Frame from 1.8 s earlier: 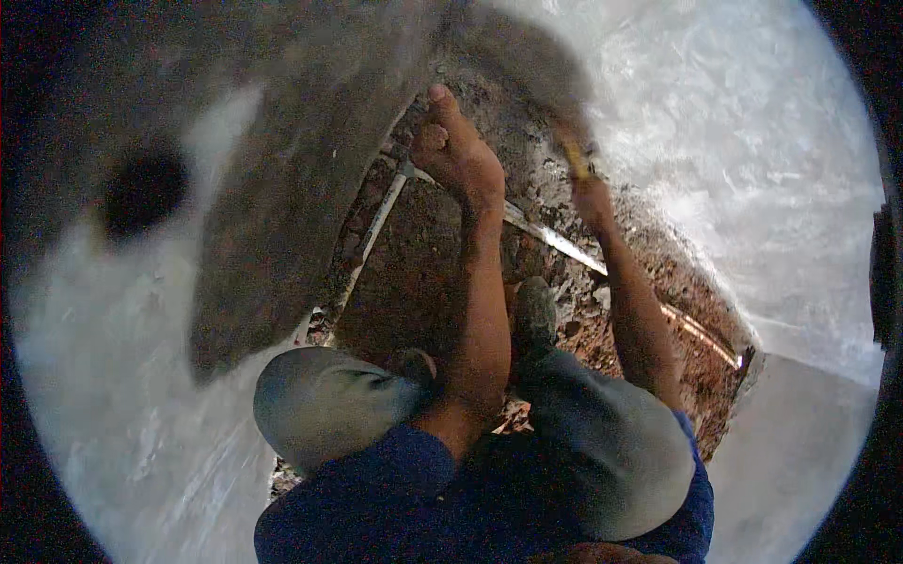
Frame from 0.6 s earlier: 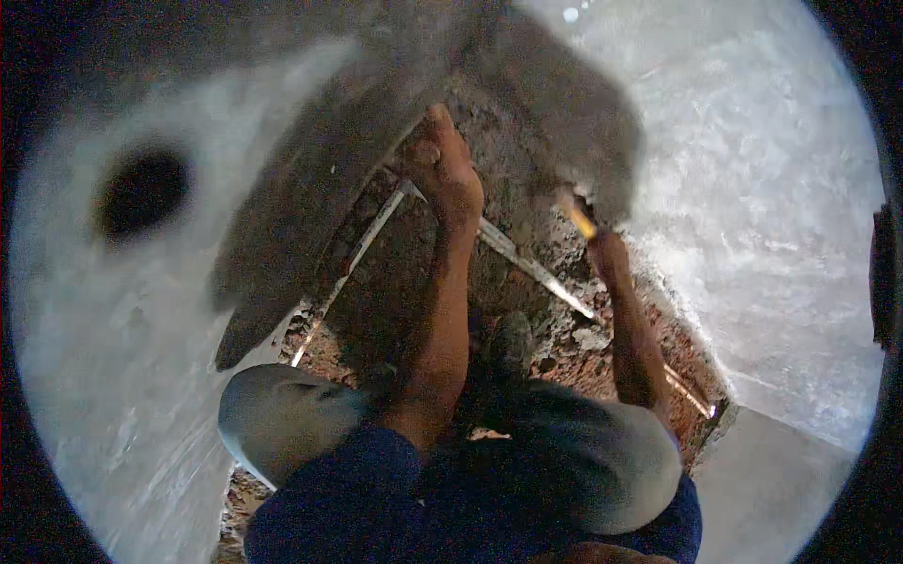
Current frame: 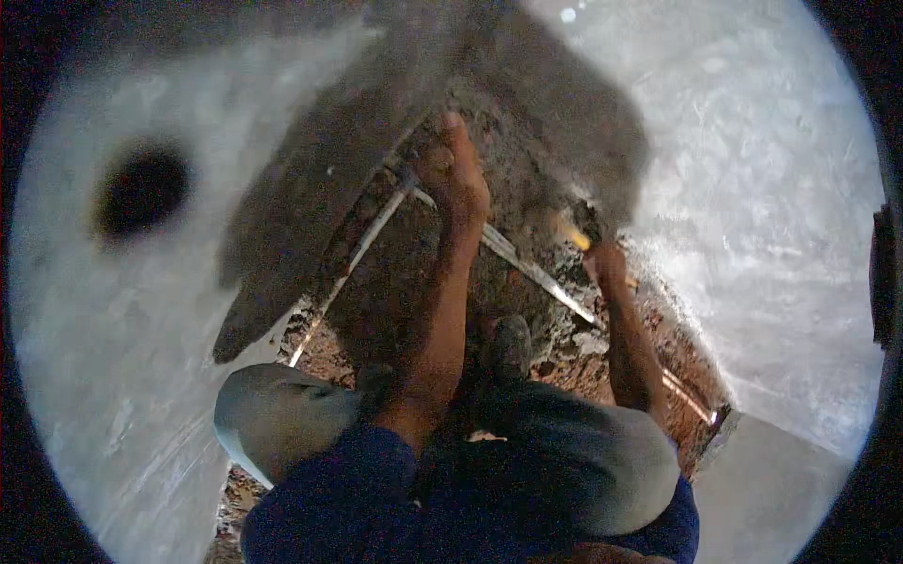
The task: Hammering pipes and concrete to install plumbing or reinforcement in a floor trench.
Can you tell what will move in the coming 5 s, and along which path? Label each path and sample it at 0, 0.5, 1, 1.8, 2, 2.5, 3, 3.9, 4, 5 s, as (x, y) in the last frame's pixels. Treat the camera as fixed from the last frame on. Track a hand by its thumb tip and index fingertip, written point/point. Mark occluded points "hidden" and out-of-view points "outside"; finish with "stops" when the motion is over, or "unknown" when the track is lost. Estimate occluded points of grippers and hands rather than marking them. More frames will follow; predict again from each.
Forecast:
claw hammer with yellow handle: (574, 233) (618, 232) (562, 281) (588, 267) (590, 276) (666, 331) (692, 373) (616, 259) (619, 240) (593, 275)
metal chisel: (439, 161) (414, 163) (483, 149) (549, 183) (538, 180) (552, 184) (561, 177) (540, 170) (552, 185) (563, 204)
left hand: (428, 127)/(441, 162) (416, 131)/(448, 142) (496, 122)/(497, 155) (568, 181)/(558, 185) (554, 179)/(556, 184) (573, 178)/(565, 185) (570, 171)/(563, 182) (555, 168)/(546, 182) (567, 178)/(556, 196) (576, 212)/(572, 212)
right hand: (579, 251)/(584, 250) (595, 215)/(600, 220) (567, 310)/(568, 321) (596, 280)/(598, 273) (597, 293)/(600, 290) (611, 289)/(615, 283) (633, 272)/(627, 276) (594, 250)/(599, 253) (607, 271)/(613, 288) (606, 294)/(605, 291)

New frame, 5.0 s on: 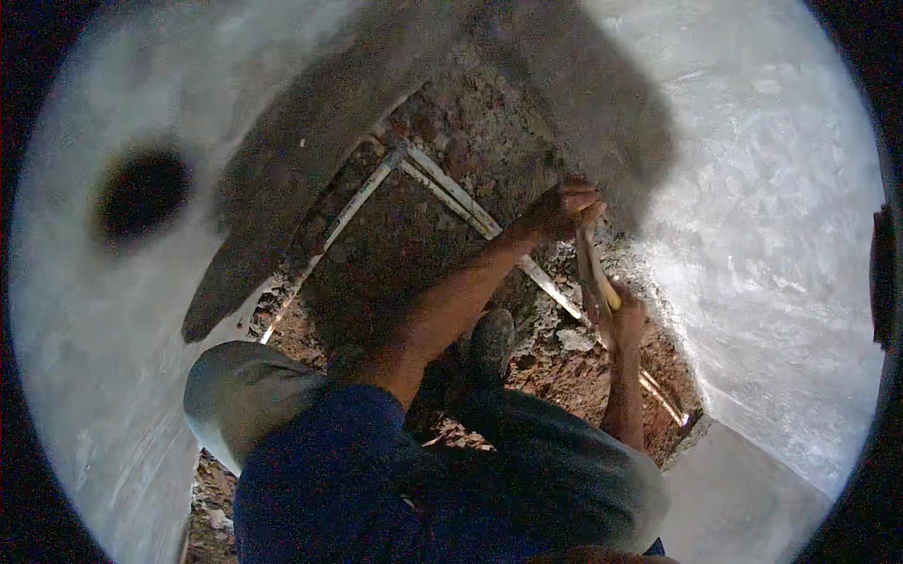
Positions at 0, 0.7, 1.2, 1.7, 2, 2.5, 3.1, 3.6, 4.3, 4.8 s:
claw hammer with yellow handle: (600, 279) (657, 388) (616, 329) (598, 264) (618, 307) (662, 324) (678, 315) (687, 362) (635, 257) (560, 306)
metal chisel: (581, 200) (595, 206) (583, 200) (572, 195) (596, 217) (587, 185) (578, 169) (581, 167) (580, 176) (515, 178)
left hand: (594, 212)/(589, 211) (604, 204)/(594, 209) (602, 209)/(590, 206) (596, 207)/(589, 203) (594, 210)/(584, 209) (602, 177)/(590, 184) (595, 162)/(585, 174) (601, 168)/(591, 182) (599, 177)/(590, 173) (502, 169)/(504, 167)
right hand: (610, 301)/(609, 297) (612, 306)/(622, 313) (609, 307)/(620, 300) (602, 284)/(611, 276) (609, 321)/(611, 314) (635, 302)/(631, 302) (636, 279)/(633, 296) (629, 266)/(625, 276) (616, 271)/(617, 281) (591, 324)/(604, 315)

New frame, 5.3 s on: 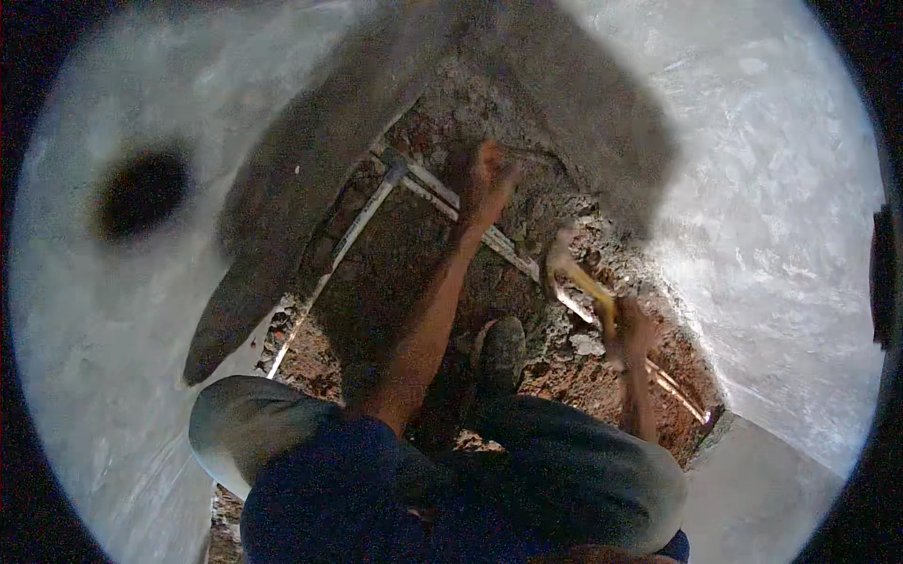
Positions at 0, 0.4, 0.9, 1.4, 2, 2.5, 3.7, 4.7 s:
claw hammer with yellow handle: (584, 282) (564, 321) (540, 290) (534, 298) (592, 272) (588, 238) (574, 306) (550, 283)
metal chisel: (525, 154) (518, 152) (540, 203) (532, 180) (559, 191) (550, 184) (529, 188) (476, 167)
left hand: (515, 163)/(499, 149) (484, 161)/(474, 135) (532, 199)/(536, 208) (529, 163)/(535, 161) (549, 176)/(559, 180) (554, 173)/(563, 175) (483, 181)/(476, 152) (443, 195)/(444, 185)
right hand: (605, 307)/(616, 312) (575, 347)/(576, 358) (553, 315)/(550, 315) (554, 303)/(560, 303) (591, 276)/(592, 272) (616, 272)/(630, 265) (591, 327)/(581, 330) (563, 310)/(556, 326)

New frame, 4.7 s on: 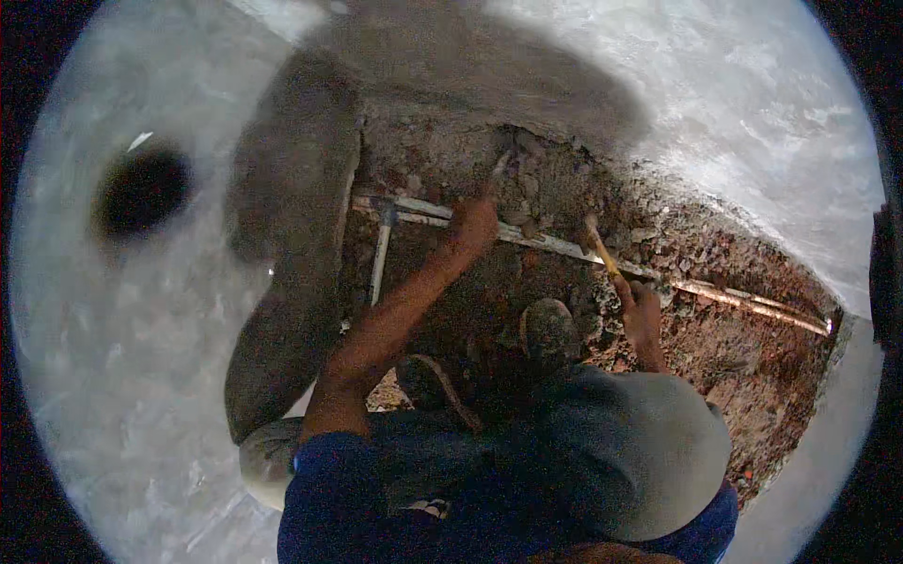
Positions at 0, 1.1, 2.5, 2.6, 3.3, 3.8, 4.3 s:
claw hammer with yellow handle: (605, 258) (629, 269) (653, 224) (680, 225) (652, 240) (684, 246) (690, 249)
metal chisel: (498, 172) (535, 240) (594, 174) (596, 167) (589, 231) (602, 180) (613, 197)
left hand: (481, 209)/(479, 199) (520, 241)/(511, 246) (580, 160)/(601, 159) (571, 158)/(588, 160) (564, 206)/(579, 201) (591, 164)/(597, 175) (579, 186)/(589, 184)
right hand: (624, 282)/(626, 300) (634, 289)/(636, 295) (643, 247)/(656, 268) (651, 252)/(659, 273) (640, 278)/(650, 292) (661, 273)/(666, 290) (667, 269)/(672, 287)

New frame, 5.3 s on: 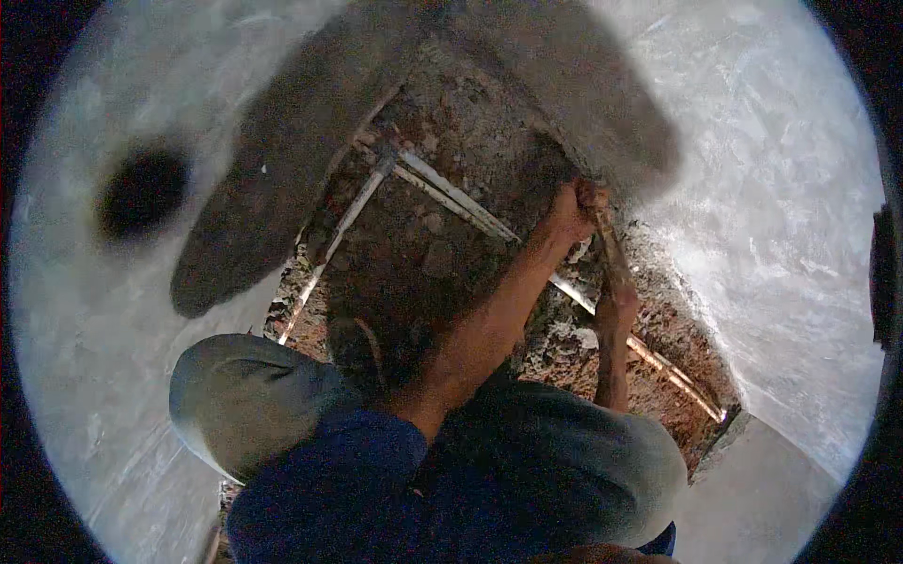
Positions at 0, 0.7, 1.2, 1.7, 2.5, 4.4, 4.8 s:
claw hammer with yellow handle: (612, 258) (642, 296) (629, 285) (546, 228) (606, 231) (587, 264) (594, 266)
metal chisel: (586, 193) (553, 227) (539, 251) (424, 203) (442, 178) (511, 204) (559, 207)
left hand: (584, 177)/(580, 188) (546, 198)/(558, 217) (517, 218)/(528, 229) (404, 183)/(429, 191) (427, 167)/(449, 178) (498, 177)/(511, 191) (535, 197)/(550, 214)
right hand: (595, 298)/(598, 297) (624, 301)/(618, 322) (605, 292)/(609, 296) (561, 259)/(569, 250) (608, 259)/(612, 252) (595, 284)/(597, 287) (587, 304)/(583, 307)

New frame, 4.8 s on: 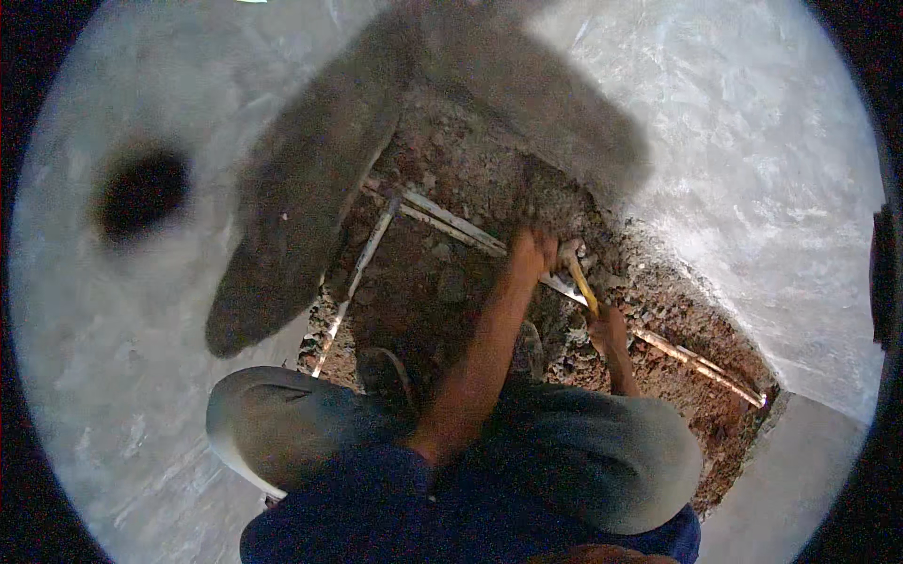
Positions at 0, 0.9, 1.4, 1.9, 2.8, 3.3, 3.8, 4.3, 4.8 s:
claw hammer with yellow handle: (580, 279) (577, 279) (625, 287) (659, 294) (685, 317) (607, 250) (566, 223) (617, 273) (592, 259)
metal chisel: (535, 230) (490, 206) (490, 186) (483, 177) (484, 165) (499, 159) (502, 178) (529, 229) (510, 234)
left hand: (512, 225)/(528, 238) (475, 192)/(487, 205) (481, 166)/(482, 174) (470, 162)/(471, 163) (471, 156)/(473, 153) (481, 152)/(487, 152) (486, 166)/(491, 167) (514, 225)/(527, 237) (503, 233)/(517, 244)
right hand: (580, 315)/(577, 320) (566, 309)/(575, 325) (577, 280)/(579, 290) (557, 278)/(565, 267) (565, 247)/(575, 244) (572, 238)/(572, 242) (556, 254)/(567, 259) (595, 290)/(595, 308) (570, 279)/(574, 297)

